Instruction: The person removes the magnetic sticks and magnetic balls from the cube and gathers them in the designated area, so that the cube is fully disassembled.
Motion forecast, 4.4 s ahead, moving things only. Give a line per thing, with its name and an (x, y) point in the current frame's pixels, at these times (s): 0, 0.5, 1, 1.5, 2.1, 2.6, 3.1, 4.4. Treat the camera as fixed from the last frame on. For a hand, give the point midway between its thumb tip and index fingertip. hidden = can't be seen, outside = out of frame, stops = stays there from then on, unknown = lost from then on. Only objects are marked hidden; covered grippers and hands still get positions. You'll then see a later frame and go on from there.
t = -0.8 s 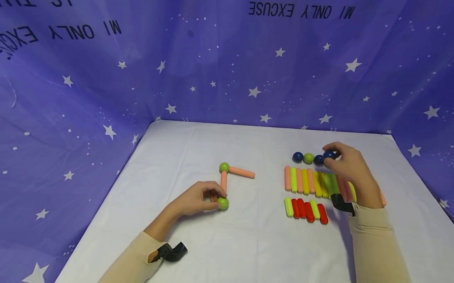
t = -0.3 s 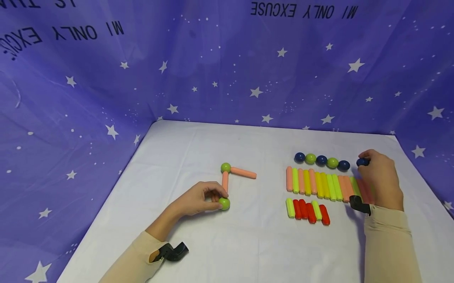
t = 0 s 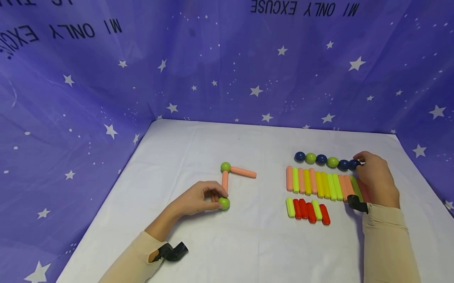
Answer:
pink magnetic stick: (243, 172) (243, 172) (245, 179) (266, 175) (293, 171) (384, 178) hidden (392, 194)
green magnetic ball: (226, 167) (226, 167) (226, 173) (230, 180) (231, 180) (231, 179) (231, 179) (258, 184)
pink magnetic stick: (225, 184) (225, 184) (225, 189) (227, 197) (228, 197) (227, 196) (227, 196) (236, 209)
green magnetic ball: (224, 204) (224, 204) (222, 211) (221, 220) (223, 219) (222, 218) (222, 218) (221, 226)
left hand: (222, 203) (222, 203) (221, 210) (221, 220) (222, 220) (222, 219) (222, 219) (221, 229)
right hand: (360, 165) (358, 163) (290, 162) (241, 192) (289, 169) (387, 178) (388, 183) (253, 186)

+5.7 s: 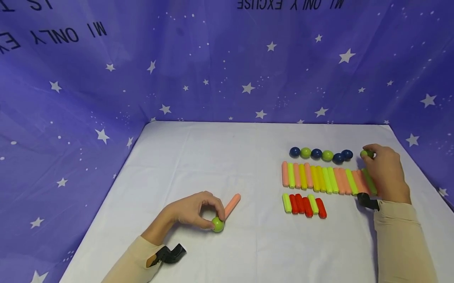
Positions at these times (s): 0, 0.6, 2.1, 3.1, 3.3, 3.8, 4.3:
pink magnetic stick: (231, 206) (231, 206) (234, 221) (365, 167) (383, 173) (387, 179) (386, 182)
green magnetic ball: (218, 225) (218, 225) (217, 226) (223, 203) (235, 189) (270, 152) (284, 150)
left hand: (218, 227) (218, 226) (217, 228) (220, 206) (234, 191) (272, 152) (284, 149)
right hand: (366, 153) (364, 156) (234, 222) (364, 170) (385, 176) (393, 180) (389, 179)

